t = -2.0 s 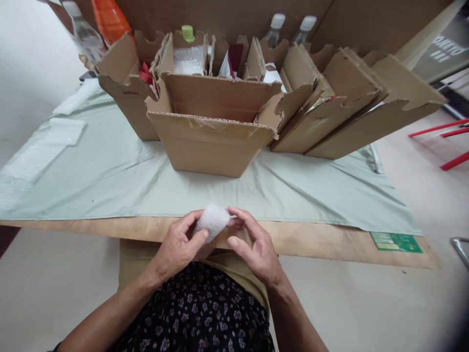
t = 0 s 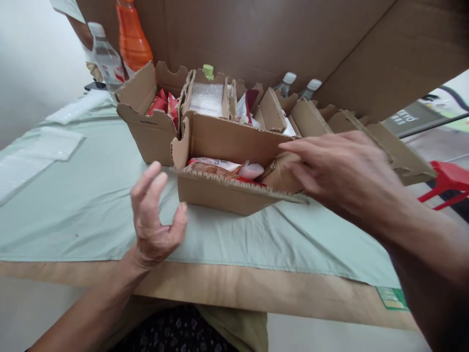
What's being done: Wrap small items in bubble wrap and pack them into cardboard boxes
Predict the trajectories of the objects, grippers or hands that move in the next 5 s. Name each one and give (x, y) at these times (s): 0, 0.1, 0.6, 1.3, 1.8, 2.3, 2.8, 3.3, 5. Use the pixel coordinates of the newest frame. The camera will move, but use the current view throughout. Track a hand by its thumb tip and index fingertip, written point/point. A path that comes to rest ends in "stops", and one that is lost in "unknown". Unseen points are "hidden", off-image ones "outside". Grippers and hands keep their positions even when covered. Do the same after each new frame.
open cardboard box of snack packets: (231, 174) (231, 174) (231, 173) (232, 218) (151, 207) (93, 168) (99, 157) (91, 148) hidden
left hand: (182, 203)/(168, 173) (176, 199)/(150, 165) (201, 202)/(192, 174) (187, 242)/(179, 210) (108, 225)/(98, 206) unknown
right hand: (283, 161)/(276, 157) (311, 168)/(302, 162) (253, 202)/(254, 191) (255, 251)/(258, 246) (195, 261)/(210, 217) (152, 227)/(142, 197) (163, 215)/(154, 194) (153, 215)/(148, 211) (152, 211)/(148, 212)

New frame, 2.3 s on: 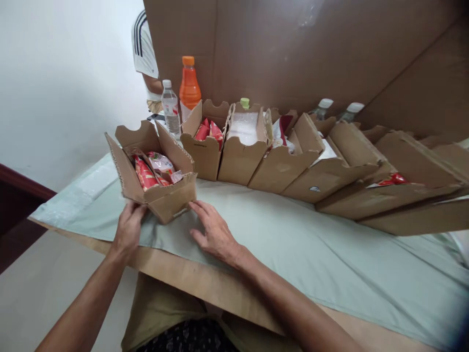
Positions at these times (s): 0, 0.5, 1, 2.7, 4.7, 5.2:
open cardboard box of snack packets: (158, 178) (161, 170) (156, 163) hidden (166, 143) (166, 143)
right hand: (192, 232)/(186, 205) (200, 222)/(195, 204) (192, 222)/(188, 217) (191, 218)/(188, 218) unknown

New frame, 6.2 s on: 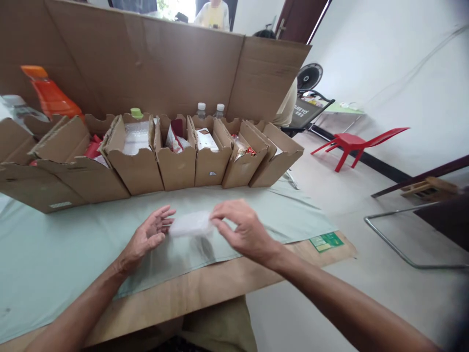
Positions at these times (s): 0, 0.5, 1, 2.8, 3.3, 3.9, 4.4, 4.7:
bubble wrap sheet: (191, 224) (171, 226) (183, 229) (168, 240) (166, 230) (152, 233) (153, 223) (153, 224)
bubble wrap sheet: hidden hidden hidden hidden (206, 217) (202, 207) stops
left hand: (165, 232)/(171, 208) (160, 231)/(163, 209) (163, 233)/(175, 224) (157, 225)/(156, 221) (151, 220)/(145, 227) (138, 223)/(132, 231) (132, 211)/(131, 211) (139, 214)/(136, 201)
right hand: (213, 218)/(211, 223) (260, 139)/(253, 141) (249, 152)/(246, 150) (242, 150)/(241, 149) (214, 201)/(216, 202) (178, 217)/(177, 199) (213, 159)/(207, 158) (207, 148)/(202, 149)

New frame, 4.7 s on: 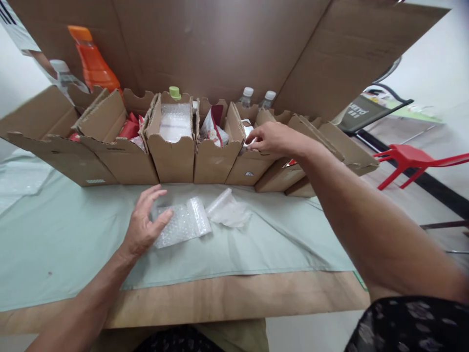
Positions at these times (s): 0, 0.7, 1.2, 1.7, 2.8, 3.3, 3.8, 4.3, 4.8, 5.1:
bubble wrap sheet: (249, 134) (252, 138) (253, 141) (195, 243) (190, 278) (190, 278) (194, 295) (185, 257) (178, 244) (181, 243)
left hand: (170, 209)/(167, 193) (176, 217)/(179, 209) (176, 216)/(178, 209) (176, 223)/(174, 194) (186, 229)/(188, 215) (188, 245)/(192, 236) (194, 268)/(189, 272) (158, 204)/(162, 209) (166, 208)/(169, 199) (169, 211)/(174, 209)
right hand: (252, 145)/(244, 146) (257, 153)/(248, 153) (272, 144)/(266, 145) (238, 198)/(233, 203) (212, 132)/(228, 125) unknown

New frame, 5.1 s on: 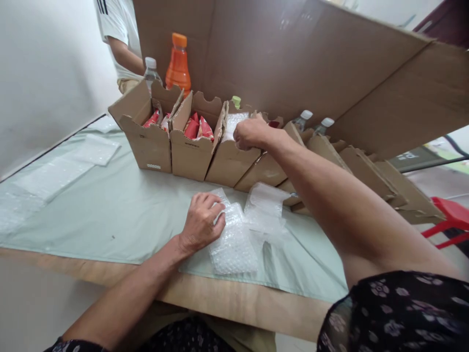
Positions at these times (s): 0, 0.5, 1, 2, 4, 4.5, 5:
bubble wrap sheet: (233, 246) (235, 264) (235, 264) (235, 264) (235, 264) (235, 264) hidden
bubble wrap sheet: (234, 126) (272, 188) (255, 224) (255, 224) hidden hidden hidden
bubble wrap sheet: hidden hidden hidden (246, 199) (229, 218) hidden hidden
pile of bubble wrap sheets: hidden hidden hidden hidden hidden (244, 237) (235, 230)
left hand: (222, 212)/(226, 212) (219, 219)/(206, 179) (233, 241)/(236, 226) (215, 209)/(221, 204) unknown
right hand: (234, 143)/(239, 141) (294, 210)/(294, 211) (218, 134)/(211, 137) (285, 193)/(276, 190) (230, 225)/(232, 208) (240, 226)/(237, 212) (273, 224)/(275, 214)

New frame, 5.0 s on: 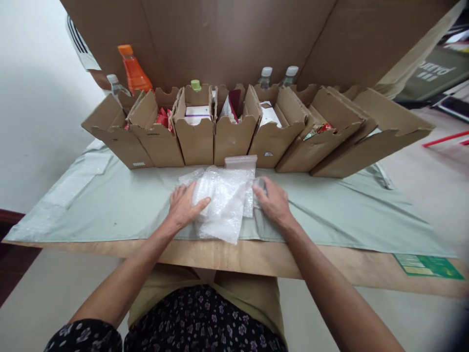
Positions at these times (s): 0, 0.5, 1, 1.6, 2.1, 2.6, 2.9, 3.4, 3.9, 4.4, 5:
pile of bubble wrap sheets: (222, 200) (200, 196) (65, 194) (87, 185) (84, 184) (78, 185) (84, 184) (79, 185) (83, 182) (75, 185) (83, 178)
right hand: (252, 185)/(258, 177) (206, 194)/(207, 178) (74, 194)/(79, 177) (110, 188)/(109, 173) (114, 184)/(113, 174) (127, 194)/(123, 188) (154, 197)/(150, 193) (156, 201)/(150, 199) (155, 202)/(149, 203) stops

